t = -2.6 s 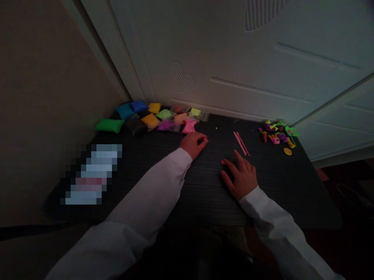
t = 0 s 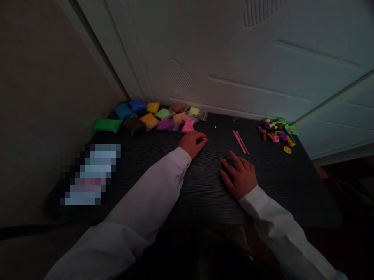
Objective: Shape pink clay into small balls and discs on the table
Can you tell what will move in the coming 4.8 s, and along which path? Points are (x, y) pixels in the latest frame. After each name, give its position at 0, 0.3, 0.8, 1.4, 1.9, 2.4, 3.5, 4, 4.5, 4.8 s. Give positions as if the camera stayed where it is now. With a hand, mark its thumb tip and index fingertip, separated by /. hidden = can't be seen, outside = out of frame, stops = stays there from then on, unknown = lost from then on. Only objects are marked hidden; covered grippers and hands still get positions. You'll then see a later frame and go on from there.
pink clay lump: (205, 139) (205, 139) (204, 139) (215, 145) (218, 151) (219, 152) (219, 150) (219, 150) (217, 146) (217, 145)
left hand: (207, 140)/(207, 138) (207, 140)/(207, 138) (206, 140)/(207, 135) (218, 148)/(217, 137) (219, 151)/(218, 148) (221, 152)/(217, 147) (220, 149)/(217, 147) (221, 151)/(218, 148) (218, 146)/(215, 143) (217, 145)/(214, 142)
right hand: (224, 173)/(224, 161) (224, 173)/(223, 160) (225, 172)/(225, 160) (221, 151)/(218, 144) (221, 153)/(219, 150) (222, 156)/(219, 150) (224, 154)/(220, 149) (223, 154)/(221, 152) (235, 145)/(232, 141) (236, 145)/(232, 143)

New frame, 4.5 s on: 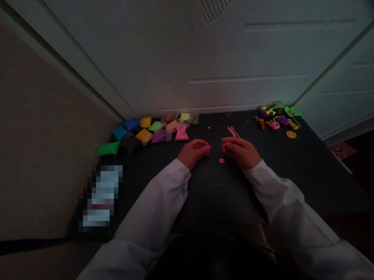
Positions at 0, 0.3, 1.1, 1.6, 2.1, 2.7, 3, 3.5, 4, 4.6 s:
small pink clay ball: (224, 146) (224, 146) (234, 140) (232, 139) hidden hidden hidden hidden (223, 147) (223, 145)
left hand: (210, 148)/(208, 145) (209, 147)/(207, 144) (207, 145)/(205, 143) (207, 144)/(205, 143) (206, 144)/(205, 141) stops
right hand: (227, 144)/(224, 140) (227, 143)/(223, 141) (234, 141)/(236, 140) (234, 137)/(232, 133) (228, 142)/(224, 139) (222, 148)/(223, 143) (227, 153)/(225, 142) (226, 155)/(224, 144) (226, 154)/(223, 147) (226, 148)/(224, 144)

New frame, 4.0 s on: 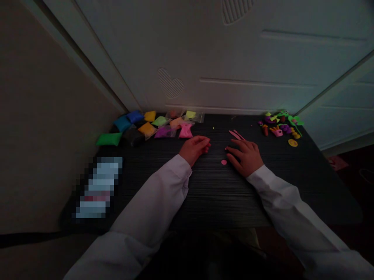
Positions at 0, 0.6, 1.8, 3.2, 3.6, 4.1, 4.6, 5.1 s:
small pink clay ball: (226, 149) (227, 147) (256, 146) (237, 143) hidden hidden hidden hidden
left hand: (210, 141)/(209, 141) (210, 141)/(209, 141) (210, 141)/(209, 140) (213, 146)/(214, 142) (212, 145)/(213, 141) (213, 147)/(214, 141) stops
right hand: (229, 156)/(226, 148) (230, 150)/(228, 146) (257, 142)/(252, 152) (240, 146)/(237, 144) (243, 142)/(242, 148) (245, 140)/(245, 149) (243, 142)/(245, 150) (242, 143)/(239, 151)

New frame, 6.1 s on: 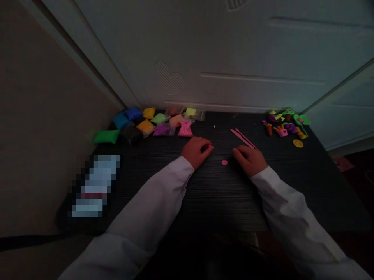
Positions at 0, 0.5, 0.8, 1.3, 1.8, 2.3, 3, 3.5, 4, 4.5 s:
pink clay disc: (224, 163) (224, 163) (224, 163) (224, 163) (225, 162) (227, 162) (223, 157) (227, 153) hidden hidden
pink clay lump: (212, 146) (210, 148) (209, 146) (209, 147) (209, 146) (209, 147) (208, 148) (221, 150) (222, 152) (217, 144)
left hand: (214, 148)/(212, 146) (210, 149)/(214, 145) (209, 148)/(214, 143) (209, 149)/(214, 144) (211, 148)/(213, 144) (211, 148)/(213, 144) (211, 149)/(211, 146) (219, 150)/(223, 153) (221, 152)/(222, 152) (215, 146)/(218, 145)
right hand: (234, 152)/(237, 159) (231, 154)/(233, 156) (232, 154)/(230, 151) (231, 158)/(229, 155) (225, 163)/(224, 162) (226, 166)/(224, 162) (225, 160)/(220, 155) (228, 156)/(225, 154) (232, 156)/(227, 148) (247, 144)/(242, 139)

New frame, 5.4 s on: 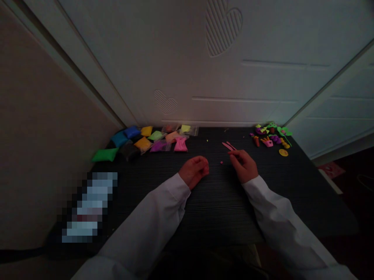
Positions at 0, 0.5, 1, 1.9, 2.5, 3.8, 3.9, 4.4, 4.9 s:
pink clay lump: (209, 163) (209, 161) (206, 162) (214, 166) stops
small pink clay piece: hidden hidden hidden hidden hidden (226, 164) (225, 164) (234, 160) (234, 153)
left hand: (208, 160)/(207, 163) (208, 162)/(208, 159) (207, 159)/(206, 164) (214, 167)/(214, 166) (216, 169)/(216, 170) (214, 166)/(213, 166) stops
right hand: (232, 157)/(229, 154) (231, 158)/(228, 154) (221, 168)/(218, 161) (216, 171)/(215, 167) (220, 173)/(218, 170) (229, 161)/(225, 156) (230, 161)/(226, 156) (235, 160)/(234, 160) (238, 155)/(235, 149)

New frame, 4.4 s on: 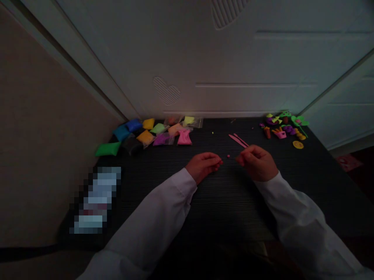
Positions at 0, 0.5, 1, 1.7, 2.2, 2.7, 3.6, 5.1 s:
pink clay lump: (221, 161) (221, 161) (223, 160) (210, 147) stops
small pink clay piece: (244, 153) (244, 145) (244, 145) (241, 145) (244, 146) (244, 146) (223, 164) (230, 166)
left hand: (220, 160)/(220, 159) (220, 160)/(220, 159) (220, 158)/(223, 158) (208, 150)/(209, 147) (207, 149)/(208, 149) (209, 149)/(210, 150) (208, 147)/(210, 148) (209, 146)/(211, 148)
right hand: (245, 154)/(243, 153) (249, 148)/(244, 141) (248, 149)/(246, 145) (243, 149)/(242, 146) (246, 147)/(245, 151) (245, 147)/(242, 152) (228, 177)/(224, 165) (235, 181)/(229, 167)

